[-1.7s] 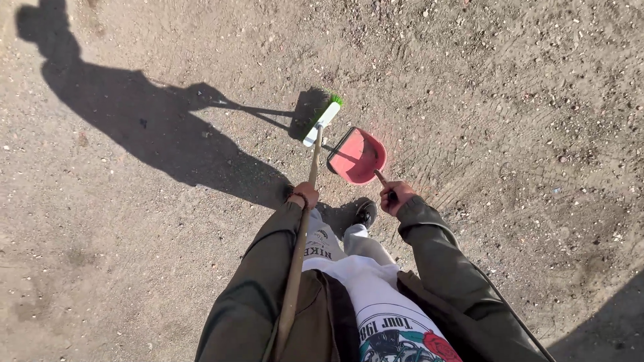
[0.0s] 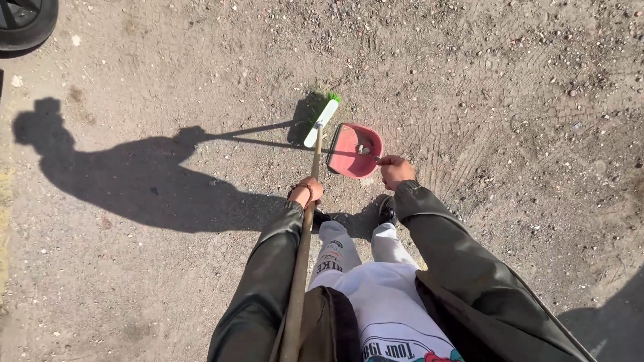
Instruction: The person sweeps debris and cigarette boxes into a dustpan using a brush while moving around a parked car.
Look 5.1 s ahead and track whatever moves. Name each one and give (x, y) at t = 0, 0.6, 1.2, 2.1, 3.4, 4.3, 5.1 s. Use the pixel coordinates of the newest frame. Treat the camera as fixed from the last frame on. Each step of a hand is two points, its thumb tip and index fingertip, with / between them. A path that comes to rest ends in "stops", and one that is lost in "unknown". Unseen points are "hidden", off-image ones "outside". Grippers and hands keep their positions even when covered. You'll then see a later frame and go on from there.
green-bristled broom with wooden handle: (316, 161) (320, 168) (269, 214) (199, 212) (260, 205) (271, 203) (239, 198)
red long-handled dustpan: (356, 151) (355, 158) (351, 198) (256, 225) (298, 216) (308, 222) (298, 219)
left hand: (321, 191)/(315, 199) (317, 197)/(316, 193) (271, 253)/(269, 246) (196, 241)/(197, 238) (243, 233)/(247, 219) (254, 235)/(257, 224) (225, 236)/(230, 227)
right hand: (385, 172)/(378, 165) (378, 183)/(369, 174) (380, 227)/(370, 218) (285, 251)/(281, 247) (312, 246)/(308, 237) (326, 248)/(322, 241) (319, 248)/(314, 240)

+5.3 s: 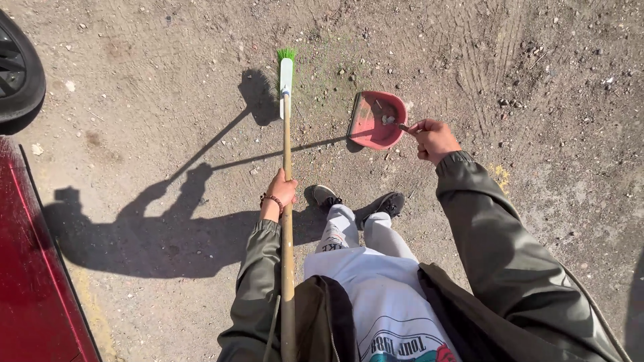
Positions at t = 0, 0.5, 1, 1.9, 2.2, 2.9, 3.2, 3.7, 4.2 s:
green-bristled broom with wooden handle: (287, 139) (259, 140) (288, 128) (270, 133) (282, 119) (283, 109) (298, 95) (275, 113) (262, 133)
red long-handled dustpan: (378, 121) (310, 94) (307, 86) (307, 84) (318, 61) (324, 47) (324, 53) (321, 58) (324, 46)
left hand: (295, 182)/(286, 171) (270, 180)/(269, 177) (295, 153)/(293, 151) (282, 153)/(280, 154) (296, 142)/(295, 144) (298, 134)/(298, 136) (309, 124)/(310, 126) (292, 141)/(291, 141) (282, 155)/(281, 158)
right hand: (419, 141)/(411, 134) (353, 106)/(342, 101) (343, 102)/(334, 98) (354, 76)/(343, 74) (343, 75)/(332, 76) (353, 67)/(339, 68) (342, 79)/(330, 83) (360, 76)/(347, 76) (363, 48)/(355, 52)

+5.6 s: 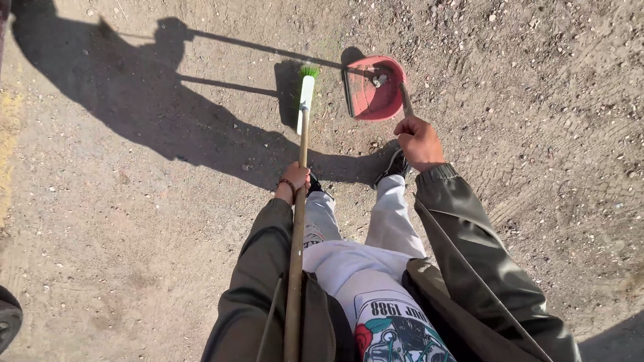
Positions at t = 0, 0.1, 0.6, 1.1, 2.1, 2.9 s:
green-bristled broom with wooden handle: (304, 143) (317, 133) (315, 119) (327, 126) (332, 137) (353, 181)
red long-handled dustpan: (375, 88) (380, 79) (396, 63) (391, 57) (402, 58) (429, 79)
left hand: (309, 169)/(305, 167) (324, 161)/(323, 161) (327, 146)/(322, 145) (342, 151)/(343, 151) (344, 166)/(344, 164) (365, 205)/(364, 208)
right hand: (406, 140)/(394, 134) (408, 135)/(397, 130) (439, 110)/(427, 108) (433, 87)/(420, 85) (463, 80)/(451, 75) (498, 138)/(507, 145)

